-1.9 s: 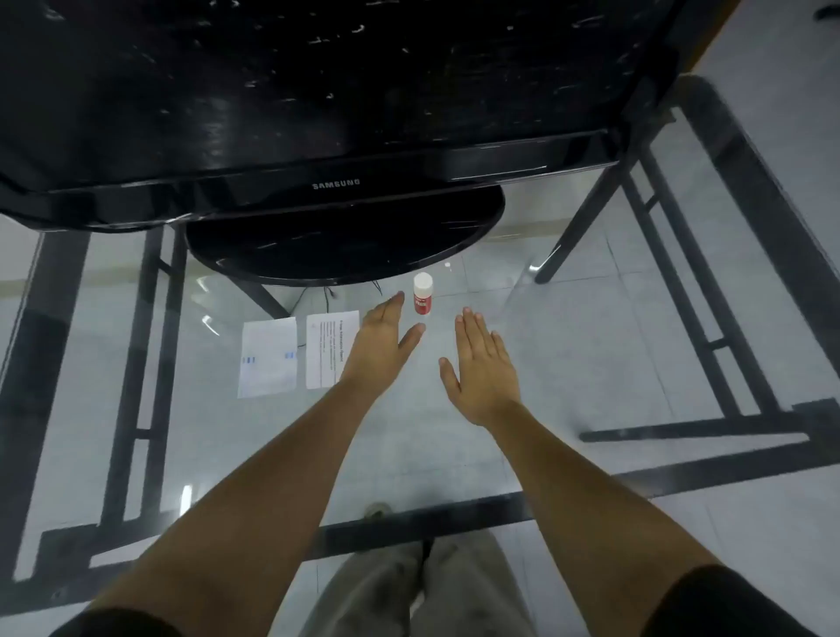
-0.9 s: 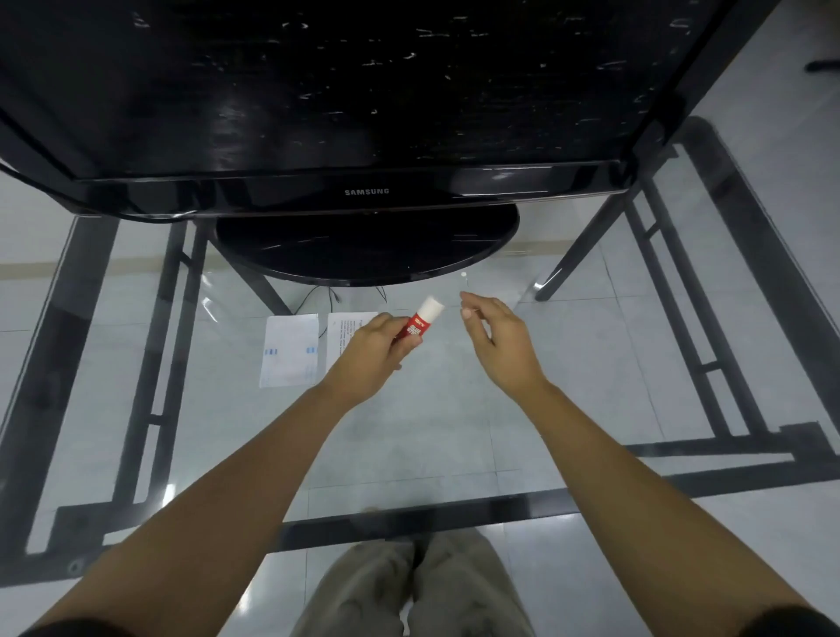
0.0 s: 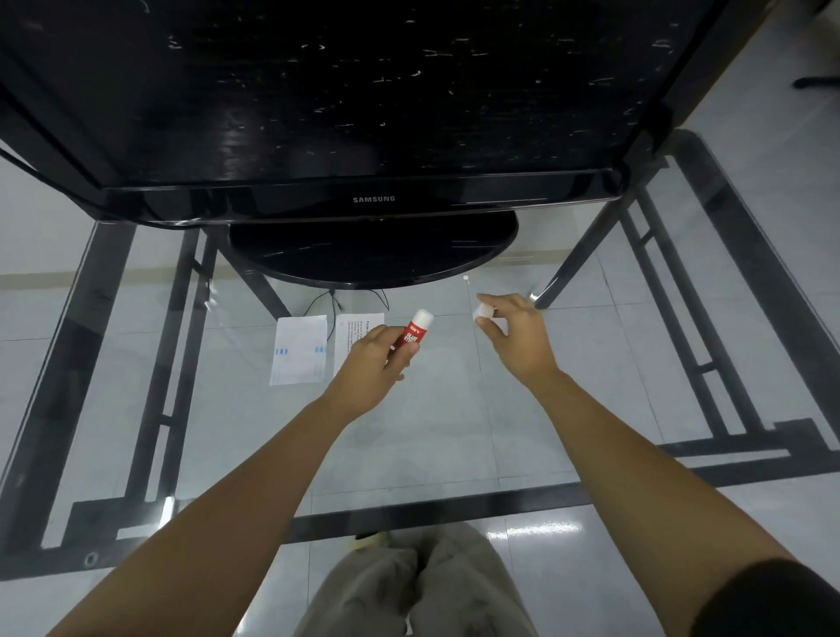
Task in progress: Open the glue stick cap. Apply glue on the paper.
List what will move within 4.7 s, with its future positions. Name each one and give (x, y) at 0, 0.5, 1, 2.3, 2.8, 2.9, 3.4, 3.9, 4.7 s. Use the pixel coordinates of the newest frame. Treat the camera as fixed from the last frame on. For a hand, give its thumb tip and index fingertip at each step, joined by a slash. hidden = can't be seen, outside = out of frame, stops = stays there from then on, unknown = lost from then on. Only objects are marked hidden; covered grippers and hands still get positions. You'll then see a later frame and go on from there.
red glue stick: (412, 335) (407, 329) (398, 324) (408, 321) (408, 318) stops
left hand: (414, 342)/(411, 331) (410, 334)/(409, 323) (399, 340)/(390, 304) (395, 347)/(397, 341) (389, 339)/(396, 340) (395, 343)/(392, 340) (384, 339)/(390, 338) stops
right hand: (480, 319)/(480, 297) (477, 326)/(474, 303) (467, 307)/(472, 289) (412, 307)/(405, 306) (412, 301)/(404, 305) (413, 302)/(404, 304) (408, 304)/(401, 301) stops

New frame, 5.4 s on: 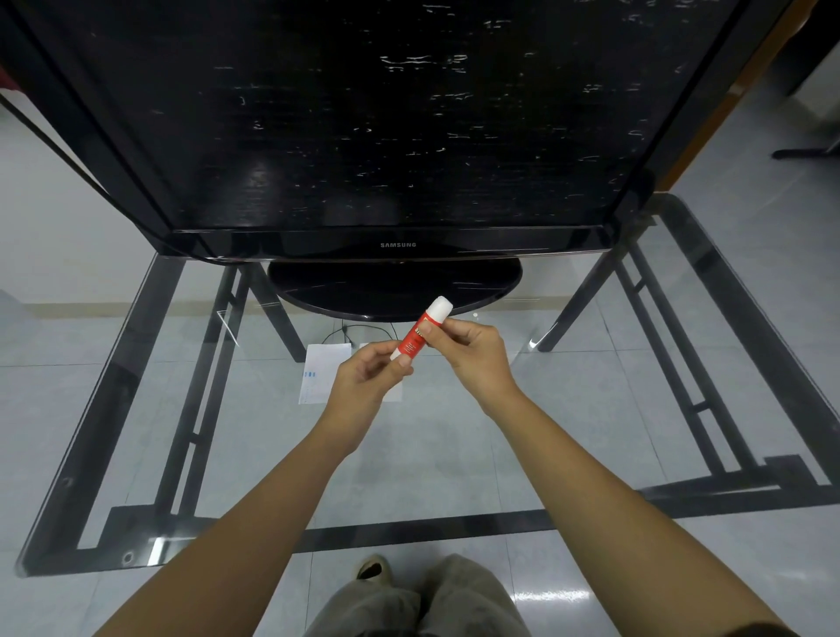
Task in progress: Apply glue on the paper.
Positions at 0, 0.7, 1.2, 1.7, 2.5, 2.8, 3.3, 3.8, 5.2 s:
red glue stick: (417, 336) (381, 329) (317, 321) (297, 324) (344, 351) (367, 362) (380, 370) (396, 390) (405, 381)
paper with printed text: (391, 386) (391, 386) (375, 369) (376, 367) (416, 380) stops
left hand: (406, 355)/(407, 343) (369, 344)/(380, 334) (303, 342)/(314, 332) (283, 342)/(293, 332) (327, 352)/(332, 342) (355, 354)/(362, 353) (389, 375)/(381, 364) (404, 399)/(398, 384) (412, 392)/(406, 376)
right hand: (420, 326)/(417, 320) (401, 331)/(407, 315) (371, 378)/(399, 363) (381, 393)/(396, 369) (424, 392)/(426, 371) (425, 394)/(427, 372) (430, 401)/(430, 368) stops

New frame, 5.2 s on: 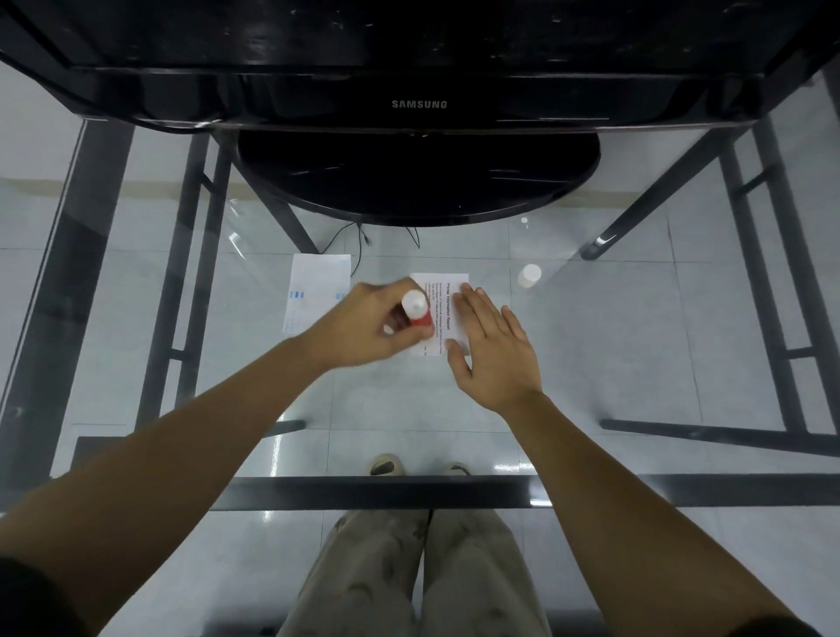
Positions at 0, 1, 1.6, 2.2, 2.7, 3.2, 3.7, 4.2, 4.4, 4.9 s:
red glue stick: (420, 317) (419, 259) (419, 248) (430, 263) (433, 277) (428, 319) (415, 303) (429, 299) (437, 315) (439, 302)
left hand: (429, 332)/(423, 310) (432, 274)/(421, 257) (434, 269)/(423, 251) (443, 288)/(433, 271) (444, 294)/(435, 276) (436, 340)/(434, 319) (428, 324)/(418, 303) (440, 314)/(433, 294) (444, 328)/(440, 308) (448, 319)/(445, 299)

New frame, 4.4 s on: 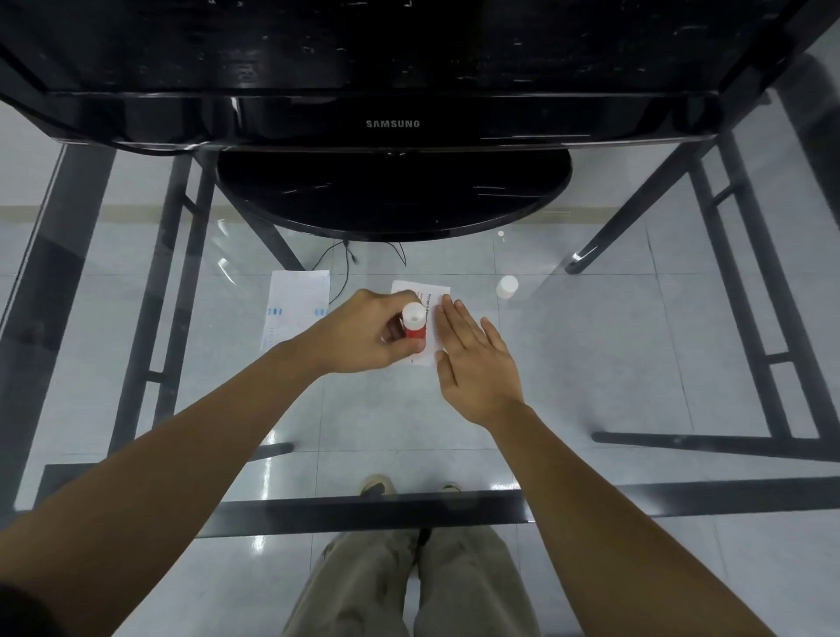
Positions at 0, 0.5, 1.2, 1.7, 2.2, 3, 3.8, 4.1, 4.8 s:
red glue stick: (415, 327) (417, 314) (409, 298) (420, 302) (411, 277) (422, 267) (400, 275) (463, 248) (488, 251)
left hand: (422, 340)/(418, 321) (426, 331)/(422, 311) (420, 320)/(411, 302) (432, 320)/(427, 298) (426, 297)/(414, 281) (432, 277)/(421, 259) (409, 279)/(405, 267) (473, 263)/(458, 243) (491, 273)/(483, 238)
right hand: (439, 348)/(440, 303) (439, 349)/(444, 302) (435, 353)/(441, 319) (437, 354)/(442, 322) (434, 354)/(442, 322) (435, 354)/(442, 322) (437, 345)/(448, 310) (496, 339)/(523, 306) (491, 344)/(524, 307)

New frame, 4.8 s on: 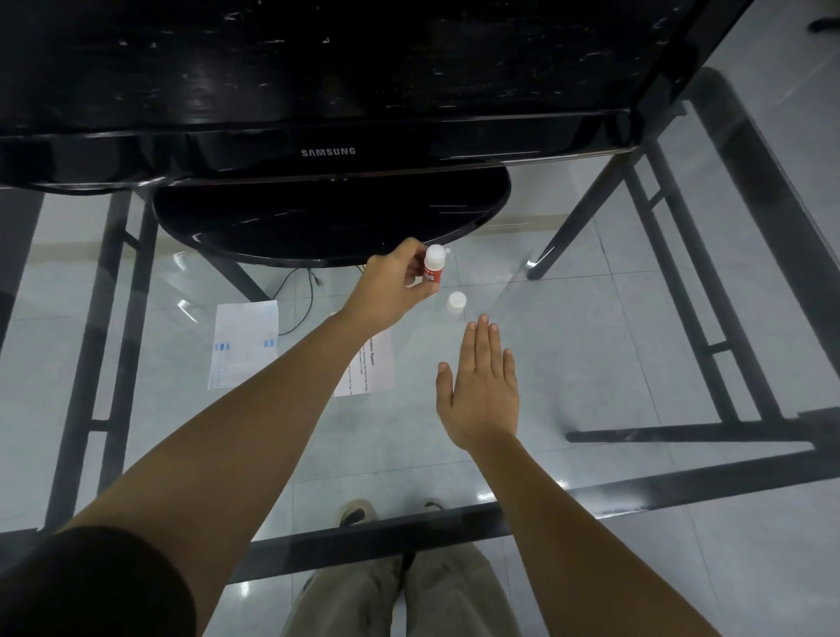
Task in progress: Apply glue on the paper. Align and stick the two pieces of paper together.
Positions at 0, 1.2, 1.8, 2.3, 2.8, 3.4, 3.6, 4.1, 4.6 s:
paper with printed text: (366, 360) (360, 352) (362, 350) (361, 349) (430, 325) (388, 312) (380, 323) (351, 337) (350, 363)
white paper with blue marks: (244, 343) (233, 350) (243, 352) (277, 359) (342, 347) (346, 363) stops
left hand: (438, 291)/(428, 257) (246, 373)/(237, 345) (255, 377)/(246, 346) (282, 386)/(266, 350) (345, 374)/(328, 340) (356, 316)/(365, 314) (367, 307)/(370, 310) (319, 313)/(318, 338) (320, 333)/(320, 356)
right hand: (445, 361)/(475, 321) (367, 379)/(383, 354) (366, 383)/(391, 340) (371, 376)/(395, 327) (431, 359)/(448, 325) (408, 341)/(406, 327) (393, 345)/(391, 325) (391, 324)/(403, 308) (376, 354)/(368, 332)

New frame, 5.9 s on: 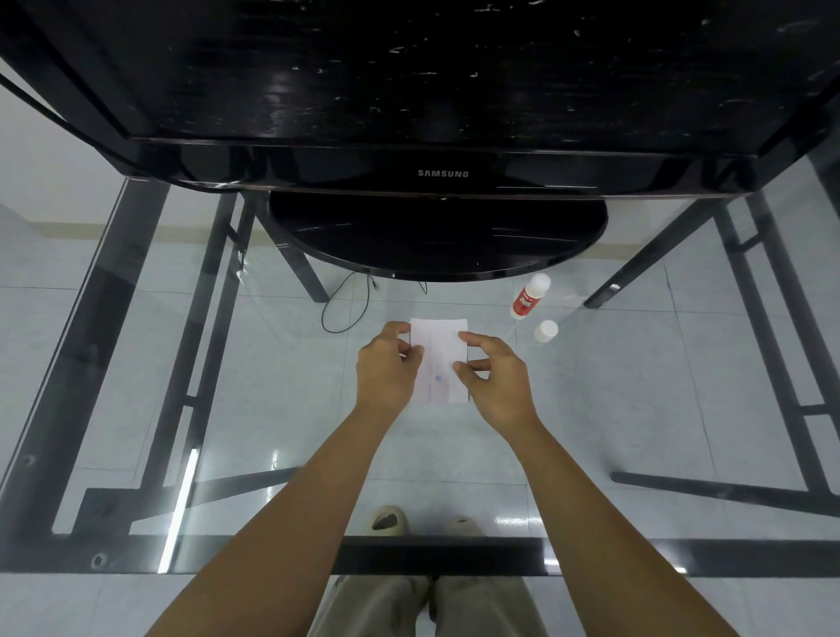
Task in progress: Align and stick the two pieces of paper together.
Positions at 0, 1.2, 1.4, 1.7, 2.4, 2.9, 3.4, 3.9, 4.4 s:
left hand: (414, 342)/(407, 324) (412, 341)/(404, 325) (412, 341)/(404, 325) (413, 344)/(400, 325) (413, 343)/(410, 320) (416, 338)/(412, 314) (417, 353)/(408, 326) (394, 440)/(402, 397) (436, 454)/(424, 390)
right hand: (458, 364)/(460, 336) (460, 361)/(462, 335) (460, 360)/(461, 334) (461, 359)/(461, 332) (456, 360)/(462, 330) (454, 359)/(464, 320) stops

